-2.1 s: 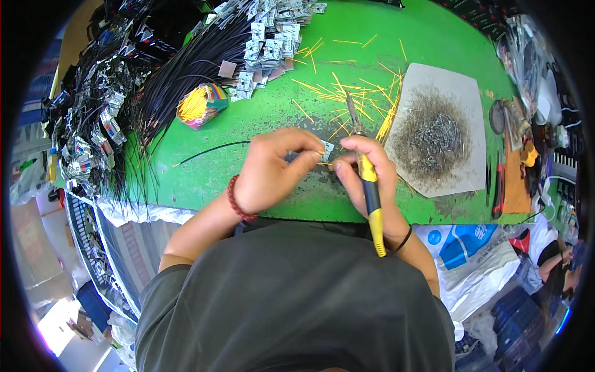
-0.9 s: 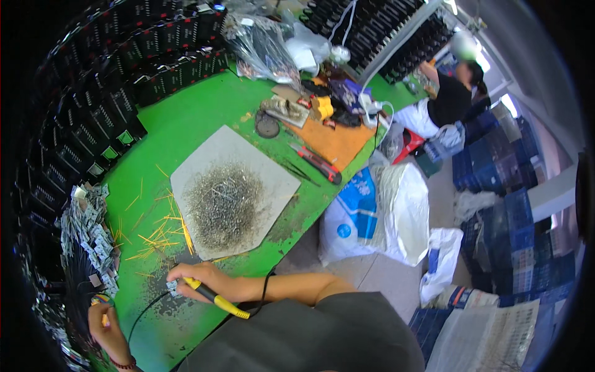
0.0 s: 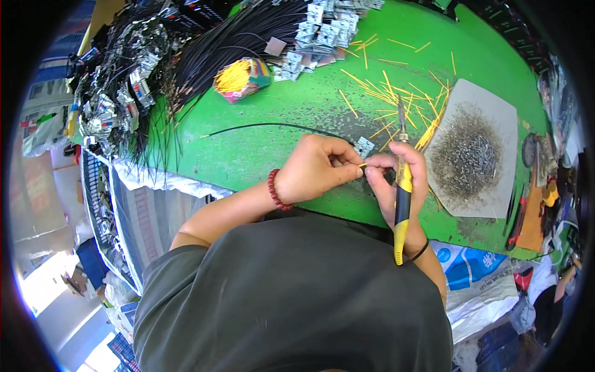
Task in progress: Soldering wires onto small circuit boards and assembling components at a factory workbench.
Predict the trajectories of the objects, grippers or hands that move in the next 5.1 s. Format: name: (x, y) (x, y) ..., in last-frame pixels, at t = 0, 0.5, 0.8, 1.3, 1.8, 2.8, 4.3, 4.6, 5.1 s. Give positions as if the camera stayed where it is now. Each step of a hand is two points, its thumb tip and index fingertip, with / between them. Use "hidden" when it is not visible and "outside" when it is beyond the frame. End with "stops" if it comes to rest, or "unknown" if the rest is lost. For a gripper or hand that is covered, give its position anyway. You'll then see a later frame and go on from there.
yellow and black soldering iron: (403, 181) (401, 187) (432, 197) (414, 204) (407, 204) (414, 205) (409, 204) (409, 202) (407, 194)
short yellow wire: (363, 166) (361, 169) hidden hidden hidden hidden hidden hidden (348, 165)
left hand: (358, 172)/(357, 166) (356, 170)/(353, 165) (349, 153)/(347, 151) (350, 149)/(347, 148) (351, 148)/(347, 149) (346, 159)/(349, 154) (350, 152)/(346, 153) (349, 154)/(344, 155) (340, 148)/(341, 141)
right hand: (367, 170)/(391, 143) (370, 172)/(388, 148) (422, 183)/(418, 154) (399, 193)/(408, 181) (389, 193)/(399, 183) (397, 193)/(407, 183) (392, 194)/(403, 184) (392, 193)/(403, 181) (387, 175)/(392, 161)

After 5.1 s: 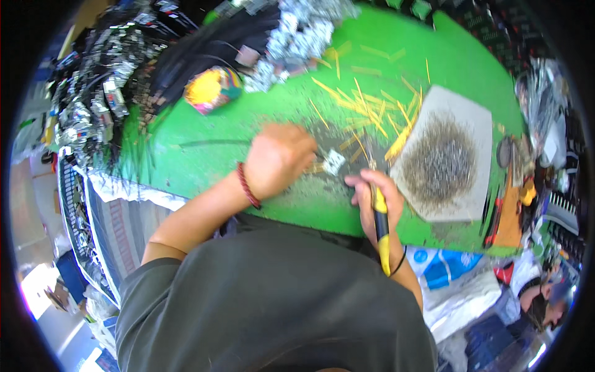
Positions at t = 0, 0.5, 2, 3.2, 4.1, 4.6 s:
yellow and black soldering iron: (378, 203) (380, 186) (482, 266) (390, 215) (428, 178) (376, 196)
small square circuit board with black cable: (333, 162) (343, 165) (343, 170) (343, 170) (343, 170) hidden
long silver board with black wires: hidden hidden (277, 231) (367, 85) (232, 100) (210, 143)
left hand: (310, 160)/(311, 153) (235, 71)/(233, 67) (313, 92)/(307, 81) (346, 54)/(352, 55) (233, 93)/(226, 89) (339, 174)/(353, 155)
right hand: (358, 185)/(362, 171) (361, 167)/(368, 151) (445, 234)/(487, 198) (377, 167)/(376, 159) (416, 150)/(417, 138) (355, 178)/(356, 160)

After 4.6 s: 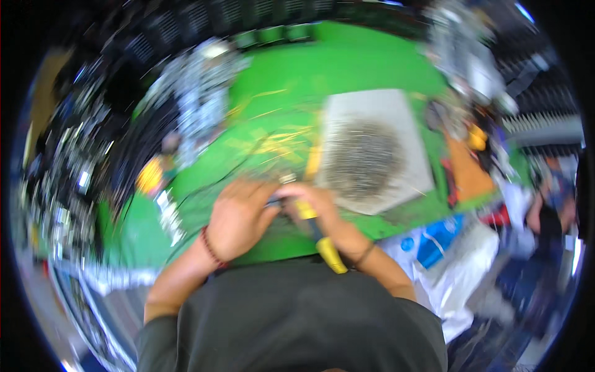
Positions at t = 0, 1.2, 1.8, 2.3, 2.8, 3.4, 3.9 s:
yellow and black soldering iron: (308, 214) (295, 201) (321, 201) (323, 207) (317, 207) (292, 205) (288, 204)
left hand: (266, 210)/(269, 190) (240, 195)/(242, 194) (274, 201)/(271, 200) (272, 202)/(268, 199) (271, 207)/(269, 206) (261, 211)/(257, 207) (260, 213)/(257, 210)
right hand: (285, 206)/(277, 192) (273, 188)/(274, 171) (289, 194)/(293, 172) (294, 199)/(303, 179) (288, 203)/(296, 181) (286, 199)/(270, 190) (281, 198)/(264, 189)

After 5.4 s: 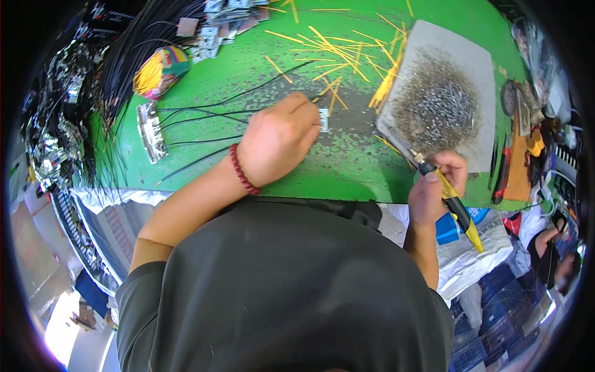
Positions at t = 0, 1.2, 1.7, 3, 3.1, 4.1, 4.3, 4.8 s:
yellow and black soldering iron: (437, 179) (454, 164) (408, 170) (394, 170) (394, 170) (397, 170) (399, 168) (397, 156)
small square circuit board with black cable: (323, 120) (323, 120) (323, 120) (323, 120) (323, 120) (323, 120) (323, 120) (319, 132)
left hand: (311, 126)/(311, 124) (312, 126)/(312, 121) (315, 123)/(312, 120) (316, 118)/(314, 117) (317, 119)/(314, 118) (318, 120)/(314, 120) (317, 120)/(313, 119) (315, 140)/(312, 134)
right hand: (433, 170)/(440, 156) (440, 155)/(453, 145) (389, 161)/(402, 148) (372, 161)/(387, 151) (373, 161)/(388, 151) (377, 160)/(391, 149) (383, 162)/(399, 148) (366, 132)/(376, 109)

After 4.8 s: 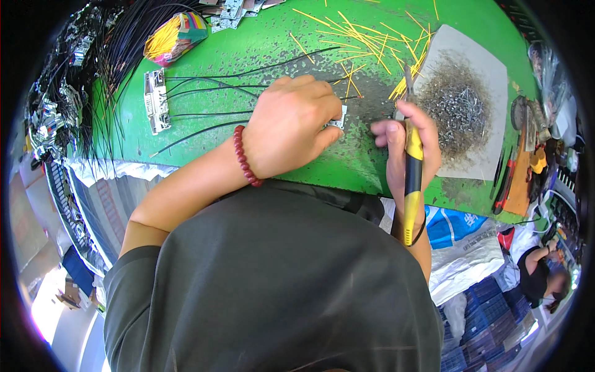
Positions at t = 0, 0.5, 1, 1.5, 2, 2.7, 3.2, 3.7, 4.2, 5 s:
yellow and black soldering iron: (413, 152) (398, 139) (403, 142) (398, 140) (398, 143) (411, 169) (406, 179) stops
left hand: (332, 125)/(330, 119) (340, 113)/(338, 106) (336, 121)/(338, 117) (338, 125)/(339, 122) (338, 125)/(339, 121) (326, 121)/(324, 120) (327, 119)/(323, 120) (328, 119)/(324, 121) (331, 118)/(324, 120) (334, 118)/(326, 119)
right hand: (384, 124)/(397, 102) (360, 111)/(386, 89) (365, 121)/(391, 98) (364, 122)/(380, 96) (362, 121)/(385, 98) (412, 172)/(398, 126) (388, 167)/(399, 157) (389, 169)/(400, 159) (389, 168)/(401, 159) (395, 168)/(408, 158)

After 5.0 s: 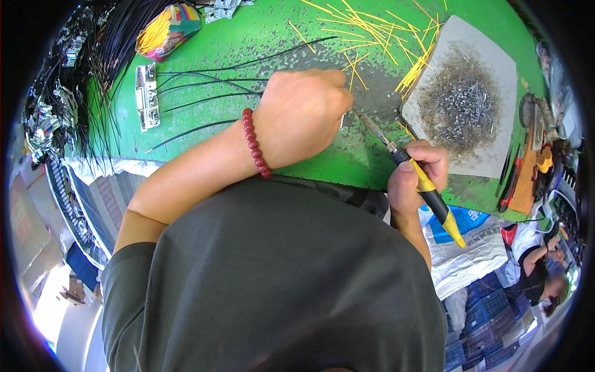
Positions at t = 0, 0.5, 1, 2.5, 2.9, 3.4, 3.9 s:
yellow and black soldering iron: (416, 175) (417, 174) (408, 176) (405, 114) (404, 115) (413, 118) (412, 116)
left hand: (336, 111)/(328, 112) (308, 41)/(302, 34) (307, 82)/(302, 73) (338, 107)/(330, 96) (339, 109)/(330, 97) (338, 102)/(332, 92) (340, 109)/(332, 99)
right hand: (401, 165)/(414, 154) (404, 160)/(415, 150) (386, 155)/(400, 150) (371, 85)/(390, 61) (361, 91)/(389, 58) (366, 97)/(396, 65) (367, 101)/(388, 67)

